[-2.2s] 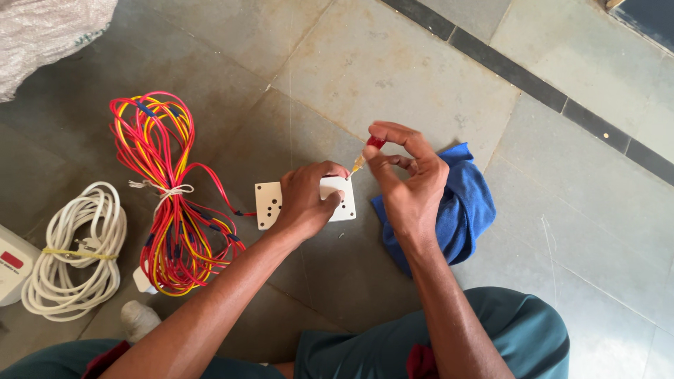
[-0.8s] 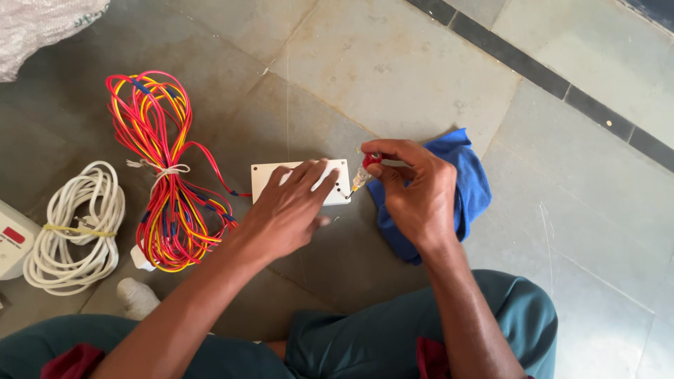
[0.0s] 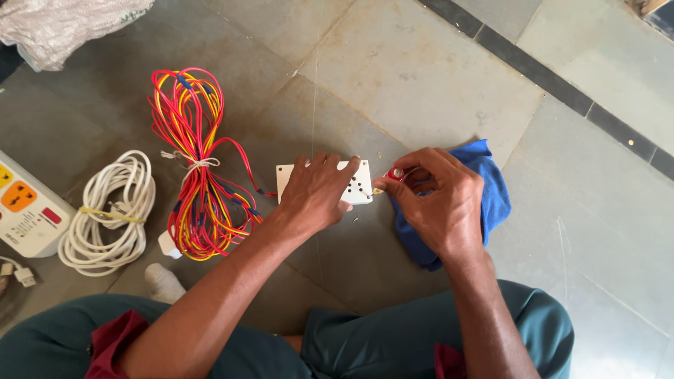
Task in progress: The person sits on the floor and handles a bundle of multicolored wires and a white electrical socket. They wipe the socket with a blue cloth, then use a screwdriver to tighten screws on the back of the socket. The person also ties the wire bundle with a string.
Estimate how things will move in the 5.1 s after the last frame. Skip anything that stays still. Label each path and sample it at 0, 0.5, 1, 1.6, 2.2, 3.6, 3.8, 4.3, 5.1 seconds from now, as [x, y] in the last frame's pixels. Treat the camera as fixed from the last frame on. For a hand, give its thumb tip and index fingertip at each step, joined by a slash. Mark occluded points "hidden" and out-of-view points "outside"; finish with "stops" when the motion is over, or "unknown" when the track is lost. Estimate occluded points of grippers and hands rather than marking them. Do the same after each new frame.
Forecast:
white electrical socket box: [324, 183] [324, 186] [324, 187] [323, 186] [323, 185] [326, 181] [326, 181] [333, 176] [345, 171]
red-capped tester screwdriver: [385, 183] [384, 184] [379, 184] [379, 184] [376, 182] [388, 177] [383, 176] [390, 168] [408, 160]
left hand: [343, 208]/[354, 157] [345, 211]/[352, 159] [345, 210]/[352, 160] [345, 208]/[351, 158] [346, 207]/[349, 156] [294, 199]/[299, 170] [293, 199]/[298, 170] [306, 199]/[303, 170] [305, 197]/[313, 158]
right hand: [379, 182]/[398, 169] [388, 177]/[397, 157] [383, 180]/[385, 165] [391, 178]/[381, 164] [391, 178]/[385, 161] [393, 170]/[401, 154] [392, 169]/[395, 155] [400, 164]/[405, 144] [418, 150]/[429, 138]

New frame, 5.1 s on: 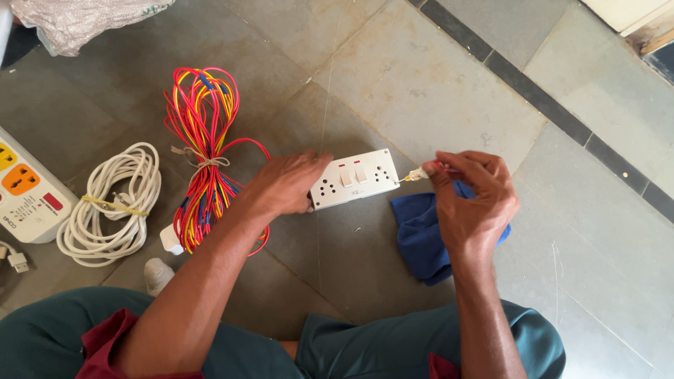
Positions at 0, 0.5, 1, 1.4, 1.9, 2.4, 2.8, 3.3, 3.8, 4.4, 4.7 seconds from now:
red-capped tester screwdriver: [420, 174] [431, 169] [360, 192] [349, 195] [343, 200] [339, 199] [331, 198] [335, 194] [340, 196] [344, 195] [344, 191]
left hand: [310, 202]/[322, 164] [314, 199]/[322, 170] [320, 198]/[331, 169] [321, 190]/[327, 178] [327, 193]/[327, 176] [334, 195]/[328, 177] [329, 201]/[328, 178] [332, 198]/[330, 174] [334, 198]/[331, 175] [334, 196]/[334, 174] [338, 197]/[352, 181]
right hand: [431, 165]/[442, 154] [438, 162]/[453, 149] [376, 191]/[385, 171] [358, 195]/[367, 177] [343, 202]/[354, 183] [361, 194]/[344, 183] [343, 199]/[338, 184] [343, 197]/[346, 176] [342, 197]/[352, 180] [352, 193]/[354, 178] [358, 194]/[348, 174]

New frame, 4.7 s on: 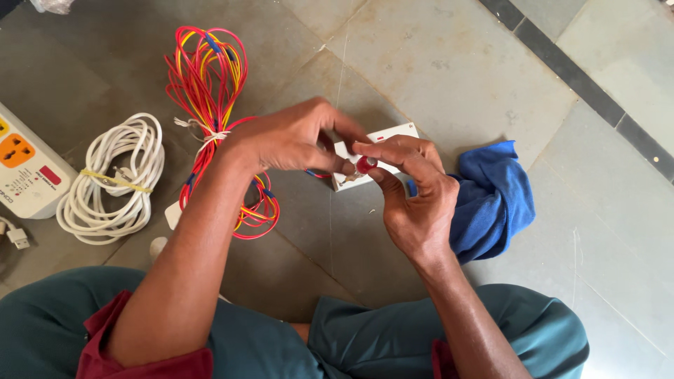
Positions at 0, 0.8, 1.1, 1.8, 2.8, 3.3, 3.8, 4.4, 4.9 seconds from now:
red-capped tester screwdriver: [359, 168] [354, 170] [356, 171] [351, 172] [362, 168] [363, 182] [367, 158] [359, 154] [361, 156]
left hand: [352, 175]/[368, 158] [359, 188]/[357, 174] [362, 181]/[363, 173] [356, 188]/[352, 174] [357, 188]/[369, 168] [341, 190]/[356, 176] [363, 173]/[362, 158] [361, 178]/[357, 158] [355, 171]/[367, 160]
right hand: [375, 172]/[366, 149] [361, 172]/[367, 151] [372, 166]/[362, 150] [363, 179]/[360, 159] [379, 177]/[360, 159] [369, 166]/[354, 154] [367, 152]/[374, 133] [359, 169]/[365, 142] [366, 161]/[367, 138]

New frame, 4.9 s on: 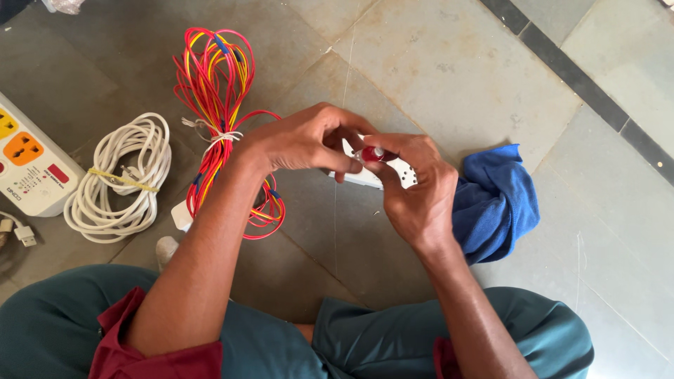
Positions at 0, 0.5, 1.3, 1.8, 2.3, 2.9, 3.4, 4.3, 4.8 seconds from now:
red-capped tester screwdriver: [365, 155] [386, 135] [354, 145] [342, 146] [346, 144] [348, 141] [340, 144] [345, 157] [362, 159]
left hand: [359, 170]/[372, 160] [324, 150]/[346, 117] [331, 174]/[328, 154] [329, 180]/[323, 159] [336, 180]/[329, 155] [335, 181]/[330, 154] [333, 175]/[339, 152] [326, 187]/[336, 161] [335, 192]/[364, 143]
right hand: [370, 161]/[372, 137] [400, 139]/[412, 117] [365, 147]/[369, 121] [359, 147]/[339, 127] [355, 142]/[359, 125] [358, 138]/[359, 121] [366, 147]/[348, 142] [360, 150]/[351, 144] [358, 153]/[360, 125]

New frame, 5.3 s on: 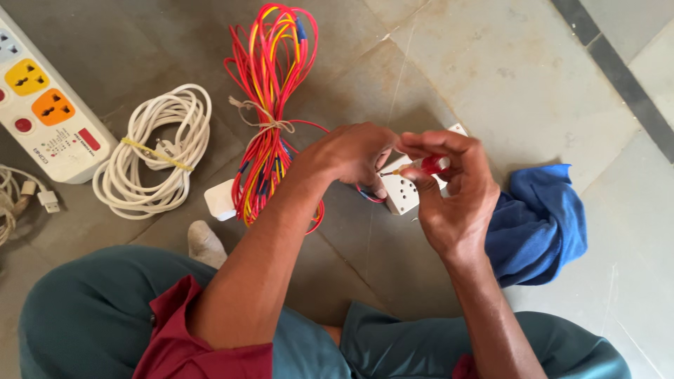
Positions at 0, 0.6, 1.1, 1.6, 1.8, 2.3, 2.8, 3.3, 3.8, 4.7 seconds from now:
white electrical socket box: [425, 168] [427, 169] [425, 168] [425, 167] [424, 167] [428, 169] [427, 168] [425, 173] [428, 141] [390, 135]
red-capped tester screwdriver: [417, 168] [419, 165] [425, 161] [414, 159] [416, 159] [409, 163] [409, 168] [458, 162] [433, 182] [491, 224]
left hand: [377, 199]/[386, 165] [376, 200]/[404, 161] [377, 201]/[415, 151] [374, 198]/[419, 155] [375, 199]/[416, 158] [375, 199]/[400, 168] [373, 198]/[403, 164] [368, 189]/[417, 133] [409, 140]/[380, 154] [407, 138]/[413, 131]
right hand: [416, 169]/[425, 140] [440, 171]/[419, 144] [435, 156]/[433, 144] [397, 154]/[425, 147] [399, 149]/[430, 151] [396, 163]/[412, 154] [424, 174]/[408, 154] [451, 156]/[451, 159] [408, 171]/[437, 155] [648, 228]/[581, 207]

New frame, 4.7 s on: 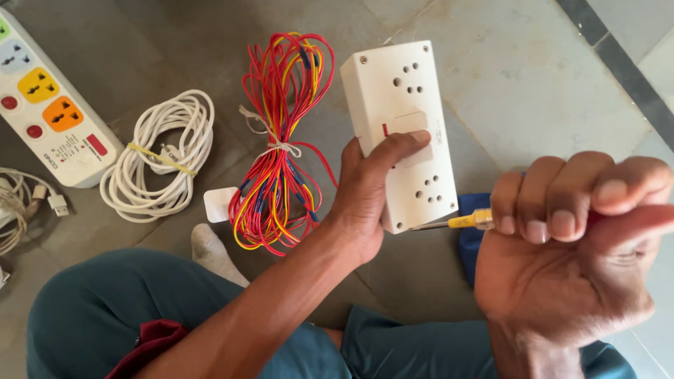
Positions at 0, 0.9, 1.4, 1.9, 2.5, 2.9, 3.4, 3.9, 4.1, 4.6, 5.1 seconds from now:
white electrical socket box: [402, 136] [364, 124] [356, 120] [357, 120] [368, 116] [360, 112] [350, 102] [350, 93] [353, 91] [355, 109] [372, 109]
red-capped tester screwdriver: [503, 218] [461, 226] [433, 219] [429, 224] [436, 232] [437, 226] [431, 219] [417, 214] [409, 214] [412, 219] [405, 234]
left hand: [418, 138]/[425, 132] [391, 130]/[380, 118] [379, 125]/[376, 115] [385, 128]/[376, 117] [397, 132]/[386, 120] [386, 126]/[376, 110] [380, 124]/[361, 101] [377, 117]/[362, 91] [382, 121]/[366, 95] [375, 122]/[362, 102] [393, 141]/[376, 112]
right hand: [661, 217]/[593, 198] [442, 222]/[448, 204] [446, 239]/[424, 219] [432, 248]/[410, 216] [423, 240]/[429, 230] [435, 242]/[420, 205] [419, 221]/[423, 210] [410, 209]/[412, 196] [400, 211]/[400, 203] [419, 241]/[402, 209] [389, 225]/[403, 234]

